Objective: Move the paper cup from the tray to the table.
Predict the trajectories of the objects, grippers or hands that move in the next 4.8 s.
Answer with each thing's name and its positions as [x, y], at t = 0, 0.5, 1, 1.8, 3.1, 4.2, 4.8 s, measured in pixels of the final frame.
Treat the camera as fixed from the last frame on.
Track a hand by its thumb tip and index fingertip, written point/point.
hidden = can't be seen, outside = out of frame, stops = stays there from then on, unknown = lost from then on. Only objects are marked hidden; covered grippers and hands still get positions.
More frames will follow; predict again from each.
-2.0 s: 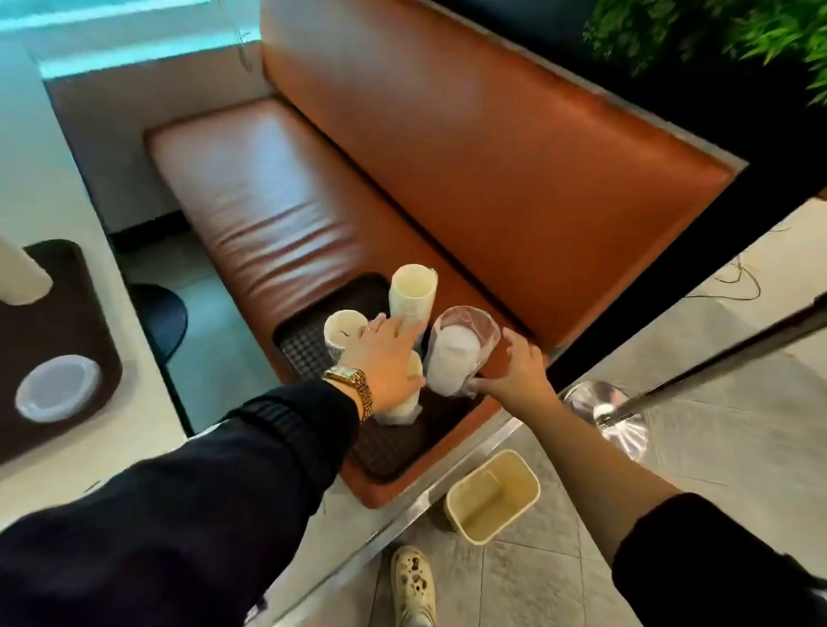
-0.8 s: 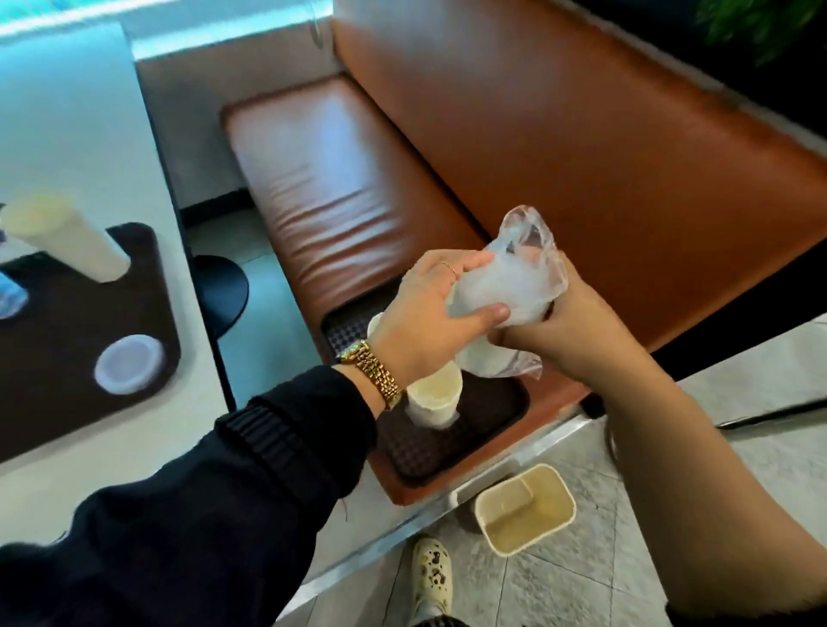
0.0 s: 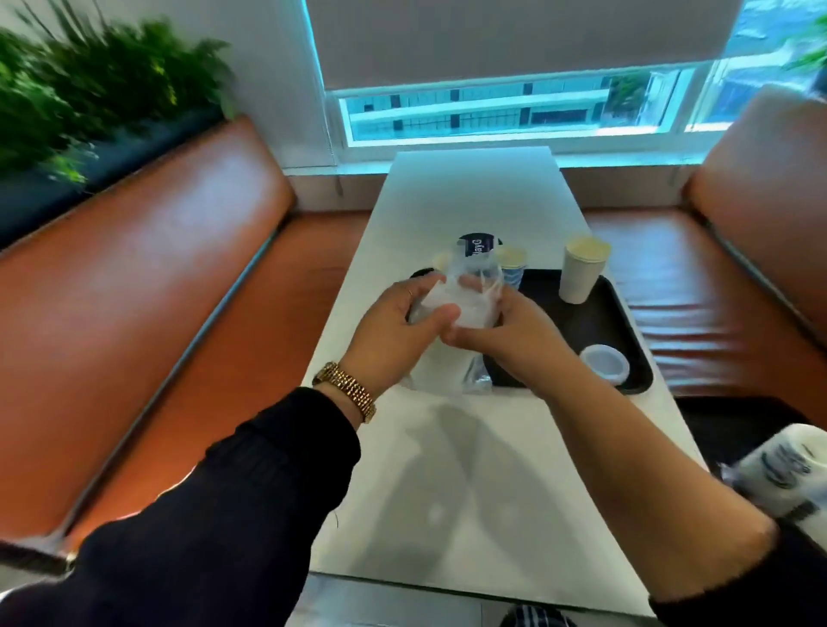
clear bag of plastic lids: [455, 317] [362, 263] [368, 261] [366, 253] stops
wrapped stack of white paper cups: outside outside outside outside outside [472, 287] [317, 267]
left hand: [458, 309]/[444, 278] [359, 242]/[353, 236] [368, 241]/[359, 232] [472, 384]/[480, 383] outside [494, 343]/[423, 275] [362, 320]/[328, 286]
right hand: [443, 337]/[456, 297] [336, 260]/[355, 243] [356, 272]/[372, 239] [496, 406]/[493, 400] outside [444, 317]/[474, 256] [317, 293]/[348, 251]

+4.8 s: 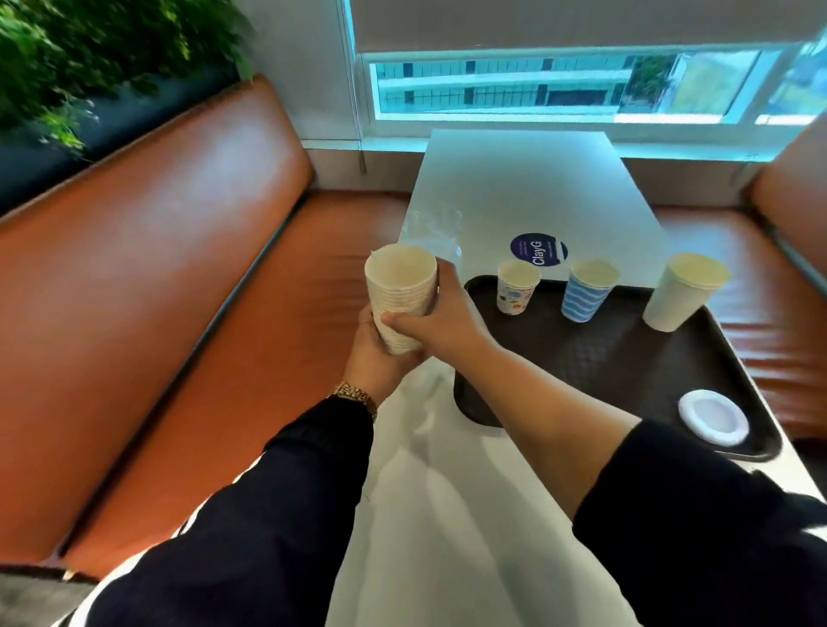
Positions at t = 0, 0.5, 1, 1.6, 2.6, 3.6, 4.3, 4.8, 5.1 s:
wrapped stack of blue striped cups: outside outside outside outside outside [389, 395] [393, 412] stops
left hand: [431, 351]/[387, 302] [416, 396]/[370, 375] [730, 499]/[730, 487] outside outside [439, 458]/[379, 410] [628, 548]/[605, 514] outside outside
right hand: [383, 319]/[420, 263] [431, 348]/[458, 304] [805, 514]/[791, 505] outside outside [371, 427]/[397, 326] [640, 468]/[634, 445] outside outside

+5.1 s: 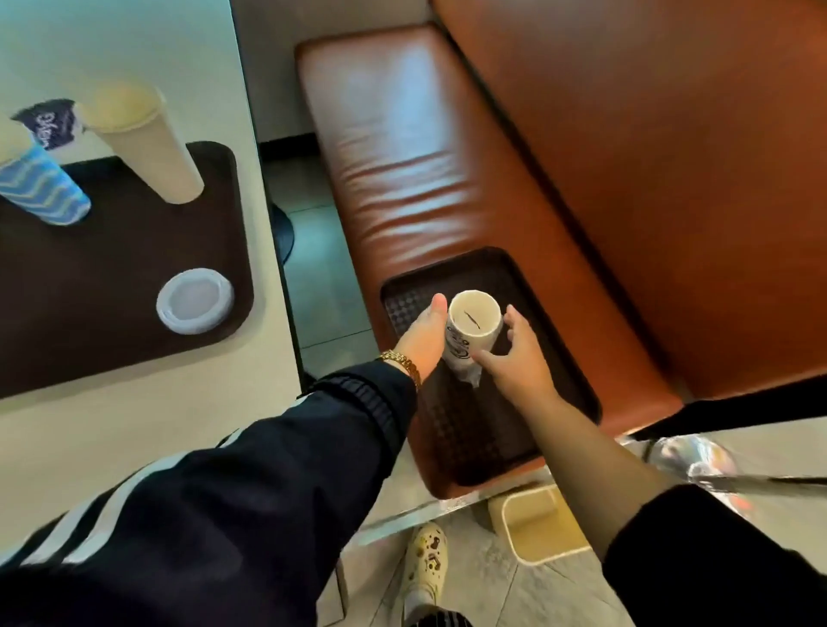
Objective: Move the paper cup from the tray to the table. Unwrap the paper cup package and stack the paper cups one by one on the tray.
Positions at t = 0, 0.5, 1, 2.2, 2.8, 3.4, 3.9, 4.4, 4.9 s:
patterned cup stack in printed plastic sleeve: [470, 334] [461, 298] outside outside outside hidden outside outside [23, 449]
left hand: [443, 297]/[441, 309] [431, 318]/[440, 271] outside outside unknown
right hand: [470, 353]/[505, 307] [448, 318]/[480, 254] outside outside unknown

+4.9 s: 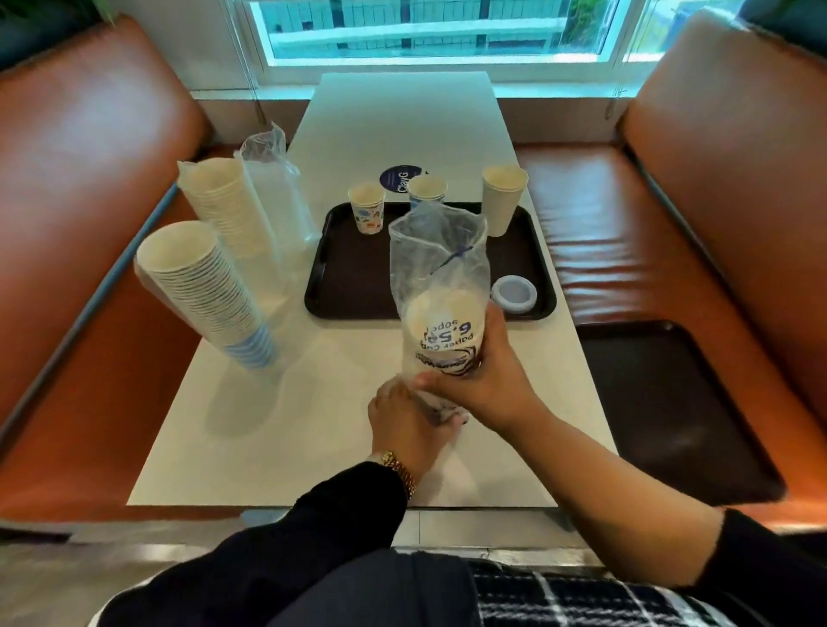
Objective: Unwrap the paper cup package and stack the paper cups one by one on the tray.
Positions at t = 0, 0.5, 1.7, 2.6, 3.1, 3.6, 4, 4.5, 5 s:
patterned cup stack in printed plastic sleeve: [443, 346] [447, 334] [396, 328] [346, 306] [349, 317] [349, 323] [351, 311] [350, 294] [345, 289]
small paper cup with green print: hidden hidden hidden [338, 274] [334, 276] [327, 224] [360, 156] [361, 189] [352, 202]
left hand: [464, 412]/[432, 382] [486, 367]/[406, 273] [436, 352]/[361, 272] [384, 315]/[336, 264] [381, 309]/[336, 262] [381, 313]/[331, 263] [386, 314]/[338, 261] [384, 313]/[338, 264] [384, 306]/[335, 253]
right hand: [423, 391]/[460, 308] [416, 416]/[441, 355] [378, 397]/[387, 330] [328, 319]/[348, 242] [334, 308]/[343, 258] [333, 227]/[349, 182] [346, 159]/[384, 118] [351, 192]/[376, 163] [339, 198]/[373, 164]

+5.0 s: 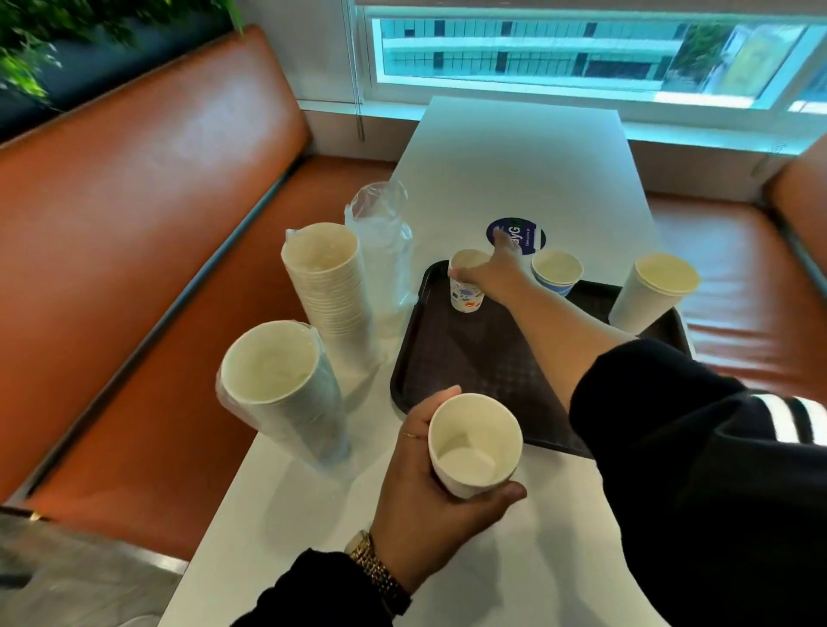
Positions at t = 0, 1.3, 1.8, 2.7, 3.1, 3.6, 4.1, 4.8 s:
patterned cup stack in printed plastic sleeve: [473, 450] [469, 484] [471, 483] [473, 447] [473, 468] [469, 469] [470, 480] [475, 487]
small paper cup with green print: [468, 275] [472, 350] hidden hidden hidden hidden hidden hidden
small paper cup with yellow print: hidden [476, 426] [502, 358] [469, 272] [470, 281] stops
few nested patterned paper cups: hidden hidden hidden hidden hidden [473, 447] [476, 454] [528, 384]
left hand: [527, 495]/[465, 391] [516, 472]/[470, 407] [518, 484]/[466, 407] [522, 495]/[461, 393] [522, 495]/[466, 393] [506, 470]/[464, 406] [510, 472]/[462, 404] [527, 499]/[473, 409]
right hand: [452, 268]/[496, 229] [486, 460]/[500, 431] [483, 387]/[534, 266] [449, 285]/[494, 234] [488, 309]/[492, 292] [480, 459]/[478, 382] [487, 491]/[477, 389] [499, 421]/[497, 324]

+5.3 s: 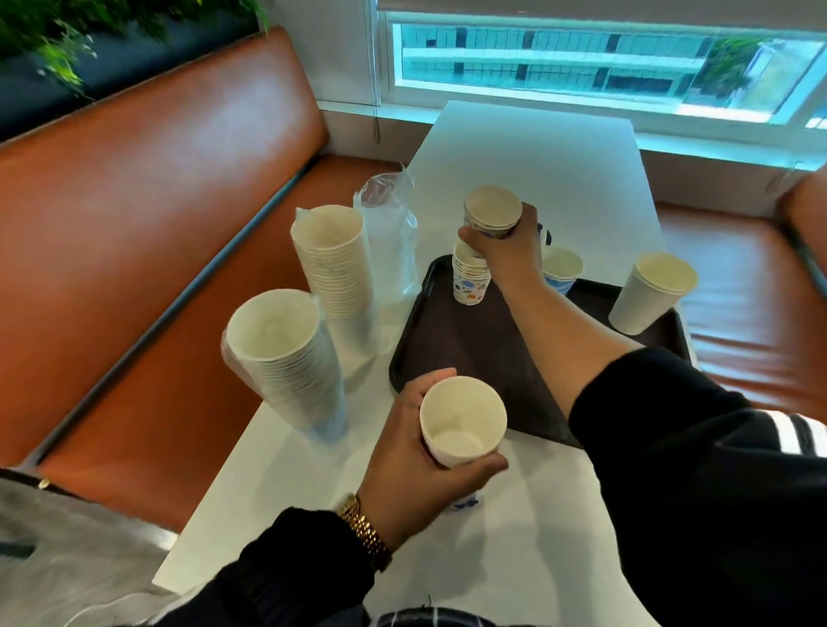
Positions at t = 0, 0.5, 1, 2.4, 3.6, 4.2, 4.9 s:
few nested patterned paper cups: [490, 220] [473, 262] [471, 278] [471, 278] hidden hidden hidden
small paper cup with colorful print: hidden hidden [459, 423] [477, 357] [461, 256] [474, 258] [479, 297]
left hand: [506, 466]/[456, 376] [503, 462]/[455, 373] [505, 468]/[458, 372] [493, 443]/[450, 373] [499, 454]/[451, 362] [499, 454]/[447, 359] [494, 437]/[454, 363]
right hand: [460, 231]/[506, 205] [454, 283]/[505, 263] [480, 353]/[468, 335] [452, 362]/[495, 281] [452, 263]/[470, 227] [467, 250]/[479, 228] [455, 434]/[468, 414]

